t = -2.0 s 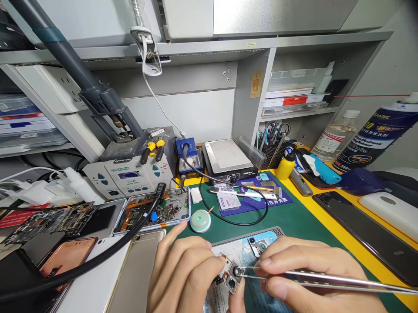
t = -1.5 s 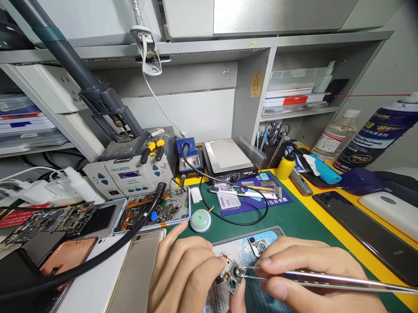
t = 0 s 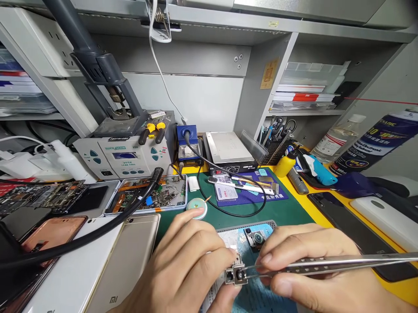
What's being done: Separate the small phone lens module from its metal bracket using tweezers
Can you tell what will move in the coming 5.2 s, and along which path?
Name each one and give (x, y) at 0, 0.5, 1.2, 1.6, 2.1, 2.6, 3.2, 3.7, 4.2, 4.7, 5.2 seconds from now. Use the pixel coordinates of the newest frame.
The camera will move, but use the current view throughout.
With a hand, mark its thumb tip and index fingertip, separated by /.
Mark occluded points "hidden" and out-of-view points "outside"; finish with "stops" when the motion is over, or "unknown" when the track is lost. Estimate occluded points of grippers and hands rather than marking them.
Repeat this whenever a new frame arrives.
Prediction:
dual-lens phone camera module in metal bracket: (235, 274) (235, 275) (236, 274) (236, 276) (236, 276) (237, 275) (235, 274) (235, 269) (234, 273) (236, 265) (239, 267)
left hand: (222, 271)/(235, 264) (221, 271)/(236, 267) (223, 273)/(236, 263) (223, 273)/(237, 260) (223, 277)/(236, 267) (223, 274)/(236, 264) (221, 271)/(235, 261) (223, 269)/(235, 259) (230, 277)/(239, 262) (226, 272)/(230, 260) (226, 274)/(230, 268)
right hand: (263, 286)/(259, 275) (262, 284)/(260, 273) (265, 289)/(261, 275) (266, 291)/(264, 281) (264, 287)/(261, 277) (265, 289)/(261, 279) (265, 287)/(263, 281) (258, 275)/(258, 277) (259, 276)/(257, 279) (259, 262)/(255, 261) (261, 264)/(258, 267)

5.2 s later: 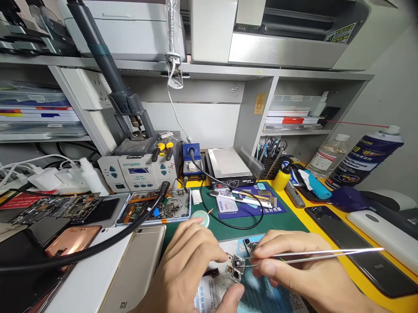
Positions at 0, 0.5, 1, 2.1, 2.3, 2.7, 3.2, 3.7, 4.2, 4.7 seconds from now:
dual-lens phone camera module in metal bracket: (236, 268) (239, 268) (237, 277) (238, 279) (237, 280) (237, 278) stops
long steel tweezers: (302, 256) (303, 256) (302, 263) (297, 262) (295, 258) (291, 255) (286, 253) stops
left hand: (226, 276)/(228, 267) (228, 279)/(229, 266) (234, 283)/(238, 268) (232, 285)/(238, 272) (233, 286)/(238, 271) (231, 283)/(236, 270) (232, 284)/(236, 270) (231, 282)/(236, 270) stops
right hand: (255, 265)/(253, 267) (257, 268)/(254, 267) (254, 273)/(252, 273) (255, 283)/(252, 275) (257, 284)/(251, 272) (257, 282)/(248, 264) (258, 274)/(248, 260) (257, 270)/(251, 260) (256, 266)/(251, 259) (255, 263)/(253, 262)

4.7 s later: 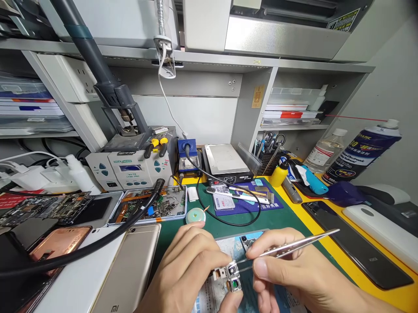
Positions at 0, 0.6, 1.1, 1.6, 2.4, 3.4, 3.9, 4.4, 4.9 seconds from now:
dual-lens phone camera module in metal bracket: (233, 276) (232, 275) (235, 283) (236, 286) (236, 278) stops
left hand: (226, 280)/(231, 268) (224, 281)/(232, 266) (232, 290)/(237, 272) (230, 301)/(239, 276) (233, 286)/(234, 271) (227, 282)/(232, 266) (230, 278)/(231, 263) unknown
right hand: (252, 264)/(250, 262) (253, 264)/(251, 262) (255, 266)/(254, 267) (253, 268)/(257, 272) (251, 259)/(253, 266) (252, 261)/(252, 263) (254, 260)/(250, 258) stops

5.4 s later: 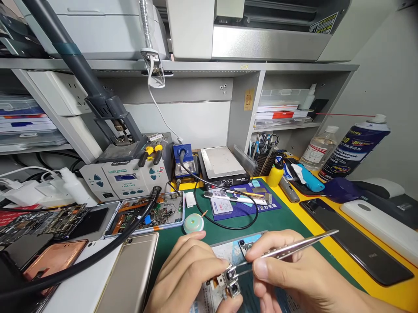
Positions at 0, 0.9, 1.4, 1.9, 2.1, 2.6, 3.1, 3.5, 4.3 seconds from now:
dual-lens phone camera module in metal bracket: (231, 282) (231, 283) (233, 281) (231, 273) (231, 271) stops
left hand: (224, 290)/(227, 273) (236, 305)/(232, 264) (233, 309)/(230, 271) (222, 287)/(229, 274) (223, 284)/(227, 270) (225, 284)/(227, 272) (223, 283)/(226, 269) (222, 281)/(226, 270) (225, 285)/(229, 267)
right hand: (251, 264)/(247, 265) (248, 266)/(247, 272) (248, 265)/(248, 270) (246, 259)/(245, 262) (246, 258)/(244, 262) (246, 255)/(244, 259) (245, 257)/(243, 259) stops

